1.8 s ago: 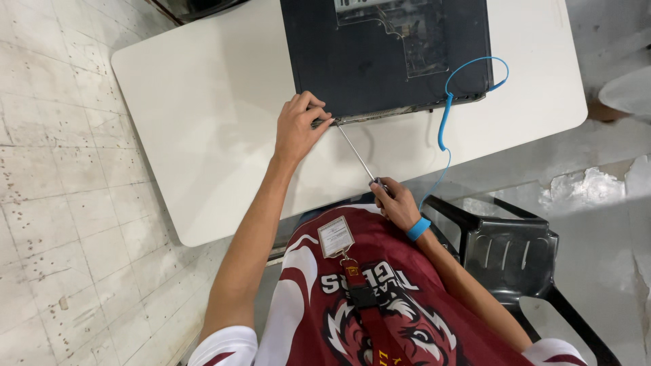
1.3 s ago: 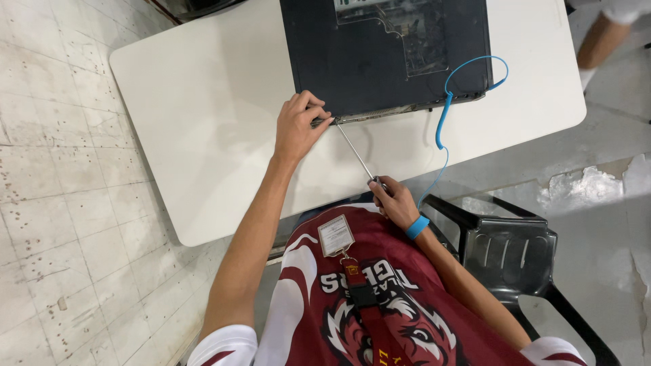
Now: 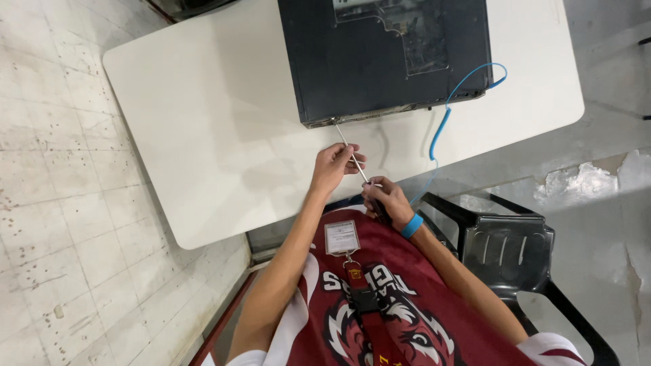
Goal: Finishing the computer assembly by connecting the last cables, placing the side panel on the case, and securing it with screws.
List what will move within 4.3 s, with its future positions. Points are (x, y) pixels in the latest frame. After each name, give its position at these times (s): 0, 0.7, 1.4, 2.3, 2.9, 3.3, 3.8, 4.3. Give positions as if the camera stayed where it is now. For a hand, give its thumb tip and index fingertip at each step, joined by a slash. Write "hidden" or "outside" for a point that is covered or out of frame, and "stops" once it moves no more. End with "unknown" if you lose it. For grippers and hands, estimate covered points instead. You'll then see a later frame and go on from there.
black-handled screwdriver: (360, 171) (357, 170) (348, 171) (342, 171) (343, 171) (350, 173) stops
left hand: (351, 147)/(359, 147) (323, 115)/(318, 95) (324, 116)/(324, 95) (324, 116)/(324, 94) (319, 109)/(322, 98) (347, 151)/(350, 152) (344, 142)/(349, 143) (343, 140)/(349, 139)
right hand: (363, 185)/(364, 184) (364, 183)/(362, 186) (356, 182)/(343, 188) (345, 175)/(335, 184) (339, 183)/(341, 182) (351, 177)/(346, 180) (344, 187)/(346, 187) (352, 180)/(342, 185)

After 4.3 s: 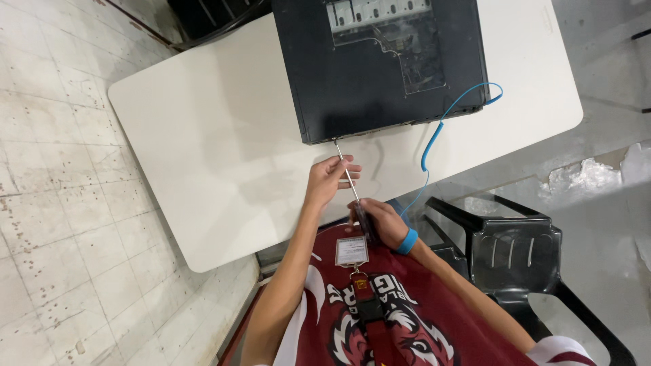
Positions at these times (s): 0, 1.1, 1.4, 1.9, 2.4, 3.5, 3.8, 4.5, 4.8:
black-handled screwdriver: (354, 191) (350, 189) (366, 176) (380, 171) (390, 161) stops
black computer case: (381, 58) (381, 58) (381, 58) (381, 58) (381, 58) (369, 56) (360, 64) stops
black side panel with window: (381, 56) (381, 56) (381, 56) (381, 56) (381, 56) (369, 56) (360, 64) stops
left hand: (346, 161)/(351, 159) (328, 183)/(328, 186) (320, 203)/(321, 204) (345, 206)/(341, 201) (301, 162)/(285, 161) (311, 135)/(289, 127) (305, 150)/(288, 142) (337, 210)/(298, 216) (339, 220)/(298, 216)
right hand: (357, 200)/(347, 204) (373, 197)/(376, 189) (389, 179)/(392, 170) (401, 162)/(398, 150) (481, 132)/(473, 142) (460, 75)/(476, 63) (477, 66)/(471, 68) (468, 139)/(468, 131) (455, 143)/(451, 144)

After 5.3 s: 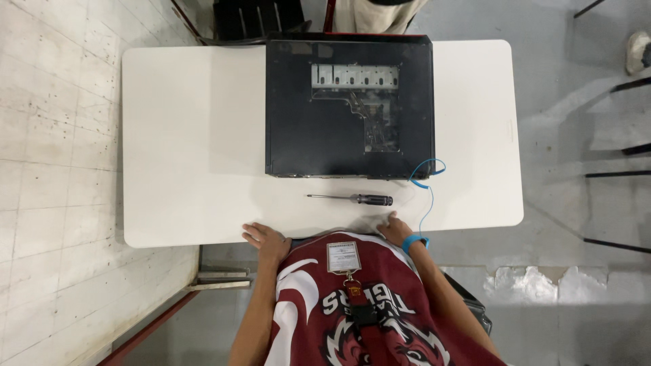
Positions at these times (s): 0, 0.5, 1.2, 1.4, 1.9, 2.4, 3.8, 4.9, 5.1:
black-handled screwdriver: (351, 198) (351, 198) (351, 198) (351, 198) (351, 198) (351, 198) (351, 198) (350, 209) (347, 222)
left hand: (290, 238)/(253, 223) (280, 230)/(273, 215) (290, 239)/(269, 213) (293, 235)/(271, 213) (292, 232)/(270, 212) (293, 229)/(270, 212) (292, 173)/(297, 174) (308, 213)/(312, 212) (311, 197)/(313, 188)
right hand: (375, 226)/(393, 212) (370, 224)/(395, 212) (376, 230)/(394, 213) (381, 237)/(393, 212) (388, 239)/(393, 213) (388, 231)/(392, 213) (394, 231)/(394, 213) (369, 227)/(372, 217) (359, 237)/(366, 237)

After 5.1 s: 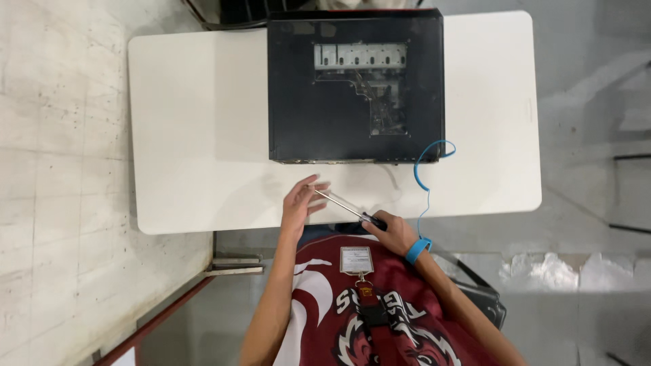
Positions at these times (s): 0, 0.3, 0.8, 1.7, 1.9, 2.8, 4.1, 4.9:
black-handled screwdriver: (351, 209) (340, 208) (329, 209) (325, 208) (325, 209) (320, 208) (310, 208) (313, 210)
left hand: (314, 185)/(316, 176) (310, 170)/(314, 168) (302, 167)/(311, 163) (304, 166)/(313, 164) (304, 166)/(312, 166) (311, 165)/(310, 168) (310, 179)/(320, 172) (312, 176)/(311, 169)
right hand: (364, 224)/(371, 224) (349, 222)/(352, 234) (336, 223)/(338, 233) (331, 228)/(331, 239) (322, 238)/(336, 231) (321, 227)/(321, 228) (308, 244)/(317, 229) (305, 244)/(317, 232)

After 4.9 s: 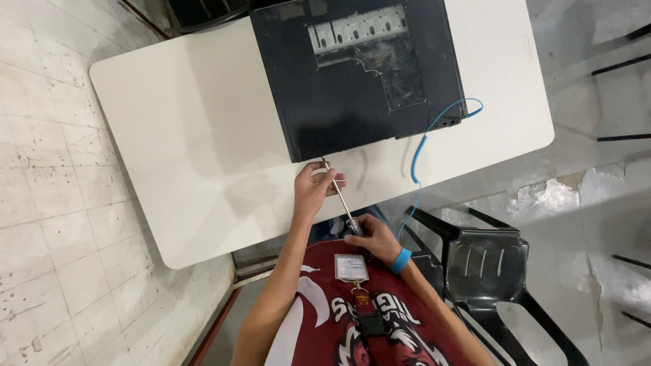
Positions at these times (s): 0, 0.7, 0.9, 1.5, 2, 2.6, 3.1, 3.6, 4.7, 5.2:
black-handled screwdriver: (344, 203) (346, 204) (356, 208) (363, 205) (356, 174) (376, 155) stops
black side panel with window: (357, 70) (357, 70) (357, 70) (357, 70) (357, 70) (360, 67) (367, 58) (369, 71) (342, 65) (339, 74)
left hand: (335, 170)/(329, 162) (324, 156)/(325, 157) (320, 159)/(327, 160) (288, 191)/(286, 194) (306, 198)/(312, 196) (339, 144)/(347, 160) (335, 134)/(339, 152) (339, 145)/(347, 160) (318, 147)/(320, 150) (335, 177)/(348, 173)
right hand: (344, 240)/(350, 224) (353, 235)/(352, 227) (365, 234)/(363, 228) (377, 227)/(382, 218) (379, 179)/(381, 169) (402, 174)/(398, 175) (432, 125)/(413, 121) (419, 127)/(405, 125) (425, 102)/(413, 79) (415, 113)/(400, 97)

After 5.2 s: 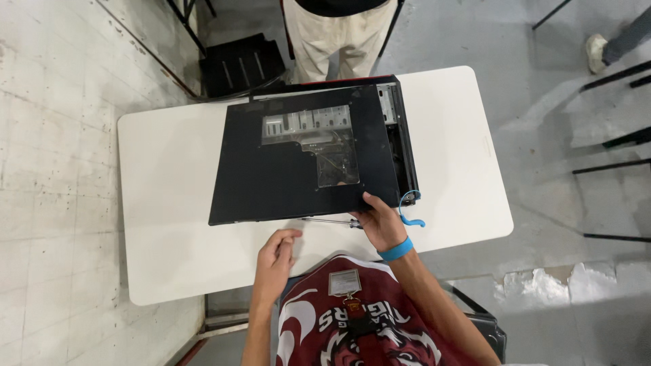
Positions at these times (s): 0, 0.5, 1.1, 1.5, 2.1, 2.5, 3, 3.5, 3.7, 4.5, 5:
black side panel with window: (304, 156) (307, 163) (307, 161) (300, 164) (258, 135) (142, 151) (143, 214) (179, 219) (184, 221) stops
left hand: (290, 239)/(303, 236) (300, 201)/(316, 204) (312, 224)/(312, 191) (310, 211)/(319, 193) (241, 169)/(247, 162) (110, 199)/(121, 233) (123, 250)/(123, 249) (158, 256)/(158, 261) (186, 261)/(188, 265) (197, 274)/(201, 272) (235, 238)/(234, 241)
right hand: (366, 194)/(358, 178) (368, 204)/(368, 186) (364, 203)/(364, 191) (367, 197)/(360, 188) (383, 210)/(350, 204) (383, 220)/(357, 218) (380, 222)/(356, 222) (382, 224)/(356, 223) (372, 232)/(357, 235) (378, 246)/(371, 251) (374, 246)/(370, 251)

